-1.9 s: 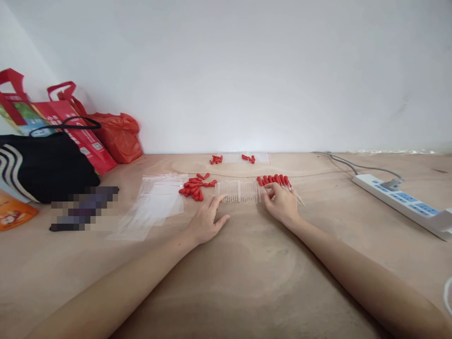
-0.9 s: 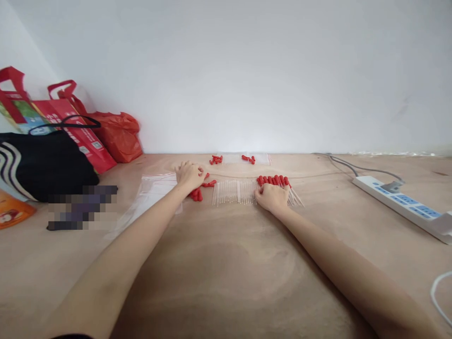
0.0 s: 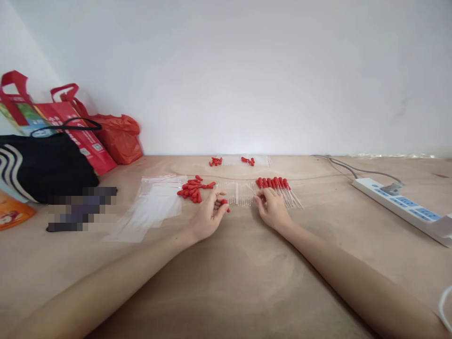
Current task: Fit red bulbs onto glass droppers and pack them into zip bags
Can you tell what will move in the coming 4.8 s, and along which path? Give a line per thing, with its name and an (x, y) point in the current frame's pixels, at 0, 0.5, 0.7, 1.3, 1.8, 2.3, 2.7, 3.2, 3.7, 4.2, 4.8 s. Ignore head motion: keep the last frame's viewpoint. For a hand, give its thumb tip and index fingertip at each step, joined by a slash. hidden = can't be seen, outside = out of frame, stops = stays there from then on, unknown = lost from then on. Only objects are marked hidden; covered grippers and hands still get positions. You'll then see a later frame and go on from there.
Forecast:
red rubber bulb: (225, 202) (224, 220) (228, 217) (228, 215) (231, 222) (230, 226) (231, 229) (229, 221) (227, 223) (242, 196) (257, 181)
clear glass dropper tube: (254, 198) (245, 212) (245, 213) (241, 217) (239, 222) (240, 226) (239, 228) (241, 220) (240, 222) (252, 202) (258, 191)
left hand: (227, 205)/(227, 198) (229, 223)/(229, 214) (229, 218)/(231, 219) (229, 216)/(231, 219) (231, 222)/(234, 227) (233, 227)/(233, 231) (235, 228)/(234, 233) (233, 222)/(234, 223) (233, 224)/(232, 227) (230, 219)/(232, 203) (229, 220)/(229, 215)
right hand: (258, 197)/(257, 199) (255, 215)/(249, 215) (253, 216)/(247, 215) (251, 219)/(245, 217) (249, 222)/(242, 222) (248, 226)/(246, 229) (243, 227)/(244, 233) (250, 220)/(249, 224) (247, 223)/(248, 230) (257, 207)/(255, 209) (258, 189)/(258, 191)

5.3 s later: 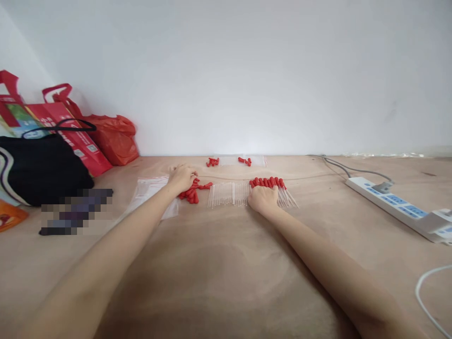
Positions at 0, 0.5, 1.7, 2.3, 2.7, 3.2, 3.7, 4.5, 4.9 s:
red rubber bulb: (194, 175) (198, 171) (226, 216) (228, 221) (227, 224) (225, 221) (259, 179) (251, 183) (252, 177)
clear glass dropper tube: hidden (250, 194) (235, 216) (237, 220) (236, 224) (233, 221) (263, 190) (257, 187) (254, 186)
left hand: (197, 176)/(197, 179) (199, 172)/(198, 173) (227, 217)/(229, 219) (229, 221)/(229, 224) (230, 224)/(231, 228) (227, 220)/(229, 220) (225, 218)/(228, 200) (209, 185)/(206, 187) (212, 182)/(210, 182)
right hand: (255, 194)/(255, 200) (254, 193)/(256, 194) (245, 217)/(240, 218) (248, 219)/(243, 223) (242, 222)/(243, 229) (241, 223)/(239, 223) (264, 189)/(263, 187) (255, 190)/(256, 196) (254, 188)/(258, 194)

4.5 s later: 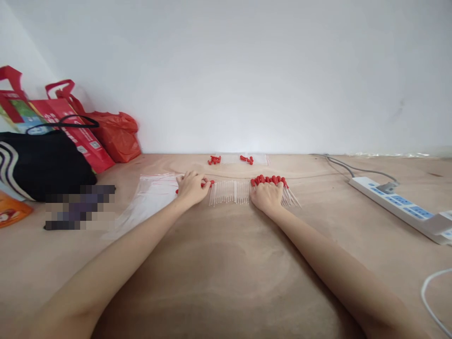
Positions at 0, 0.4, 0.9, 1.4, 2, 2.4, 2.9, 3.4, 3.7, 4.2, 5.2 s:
clear glass dropper tube: (259, 186) (256, 185) (259, 195) (255, 189) stops
red rubber bulb: (212, 183) (209, 175) (220, 197) (225, 213) (226, 216) (224, 209) (225, 212) (228, 218) (228, 221) (228, 219) (253, 178)
clear glass dropper tube: hidden hidden hidden hidden hidden (240, 199) (237, 212) (238, 217) (237, 219) (237, 219) (258, 188)
left hand: (210, 183)/(207, 184) (213, 180)/(212, 180) (217, 190)/(220, 190) (222, 216)/(222, 213) (229, 217)/(229, 217) (224, 211)/(228, 209) (225, 213)/(229, 215) (230, 218)/(231, 220) (230, 220)/(231, 223) (231, 221)/(230, 224) (224, 212)/(220, 188)
right hand: (256, 188)/(257, 194) (256, 187)/(259, 193) (263, 200)/(259, 197) (257, 189)/(257, 190) (253, 188)/(255, 192) (250, 203)/(247, 203) (252, 217)/(240, 212) (248, 218)/(241, 217) (248, 217)/(240, 216) (246, 219)/(244, 223) (258, 188)/(259, 186)

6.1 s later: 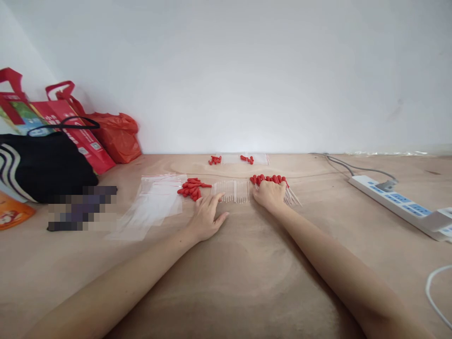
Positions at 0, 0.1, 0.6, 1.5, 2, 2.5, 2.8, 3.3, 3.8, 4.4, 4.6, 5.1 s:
red rubber bulb: (208, 186) (208, 186) (208, 186) (208, 185) (218, 188) (230, 212) (230, 213) (232, 217) (231, 219) (234, 221) (232, 217) (227, 219)
clear glass dropper tube: hidden hidden hidden (246, 192) (253, 181) (242, 212) (242, 214) (242, 217) stops
left hand: (225, 213)/(225, 195) (225, 213)/(225, 196) (225, 212)/(225, 196) (208, 185)/(208, 186) (217, 191)/(218, 191) (230, 212)/(232, 213) (231, 214)/(233, 215) (233, 218)/(235, 220) (232, 218)/(234, 221) (234, 221)/(235, 224) (233, 219)/(235, 220) (234, 220)/(232, 221)
right hand: (257, 186)/(261, 191) (257, 187)/(261, 192) (256, 187)/(262, 192) (248, 190)/(251, 191) (256, 187)/(254, 187) (252, 215)/(246, 215) (252, 215)/(246, 216) (252, 217)/(246, 218) (250, 219)/(249, 223) (246, 219)/(250, 232) (245, 217)/(247, 226) (249, 218)/(251, 221)

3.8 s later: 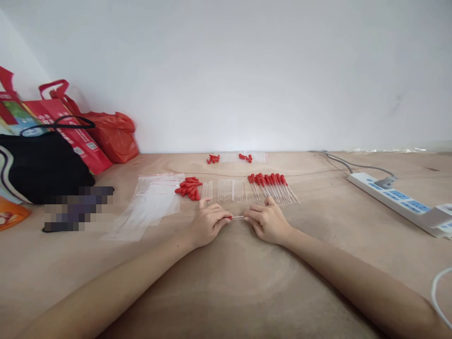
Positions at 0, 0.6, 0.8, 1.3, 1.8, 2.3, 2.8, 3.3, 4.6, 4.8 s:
red rubber bulb: (229, 218) (231, 220) (230, 216) (224, 218) (226, 221) (228, 218) (256, 179) (246, 179) stops
clear glass dropper tube: (239, 218) (239, 220) (238, 217) (237, 217) (237, 221) (236, 220) (260, 189) (249, 188) stops
red rubber bulb: hidden hidden hidden hidden hidden hidden hidden hidden (207, 196) (224, 217)
left hand: (229, 217)/(231, 221) (231, 220)/(232, 223) (231, 218)/(233, 219) (231, 219)/(230, 220) (232, 222)/(230, 225) (230, 217)/(232, 212) (223, 213)/(225, 199) (219, 206)/(216, 198) (205, 199)/(202, 201) (219, 216)/(218, 216)
right hand: (248, 218)/(247, 222) (243, 218)/(248, 231) (243, 216)/(245, 225) (247, 217)/(249, 220) (243, 218)/(245, 227) (243, 222)/(246, 224) (260, 187)/(261, 186) (250, 186)/(253, 189) (252, 217)/(255, 218) (248, 220)/(251, 216)

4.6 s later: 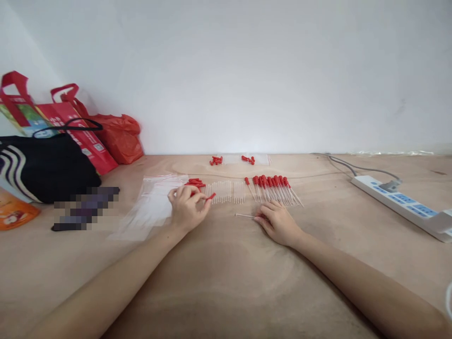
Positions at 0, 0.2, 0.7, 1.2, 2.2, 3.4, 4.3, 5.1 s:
red rubber bulb: (211, 197) (228, 218) (229, 216) (231, 213) (232, 220) (253, 179) (247, 181) (247, 181)
clear glass dropper tube: (246, 216) (245, 214) (242, 216) (243, 213) (241, 221) (258, 187) hidden (251, 192)
red rubber bulb: hidden hidden hidden hidden hidden hidden (191, 194) (223, 207)
left hand: (209, 200)/(206, 202) (223, 217)/(222, 217) (232, 218)/(233, 218) (231, 214)/(234, 213) (235, 221)/(234, 224) (222, 211)/(221, 208) (199, 193)/(193, 193) (219, 207)/(215, 208)
right hand: (255, 218)/(259, 220) (251, 221)/(255, 217) (248, 216)/(252, 217) (250, 212)/(252, 216) (247, 219)/(249, 224) (256, 188)/(257, 186) (243, 189)/(246, 193) (252, 203)/(251, 205)

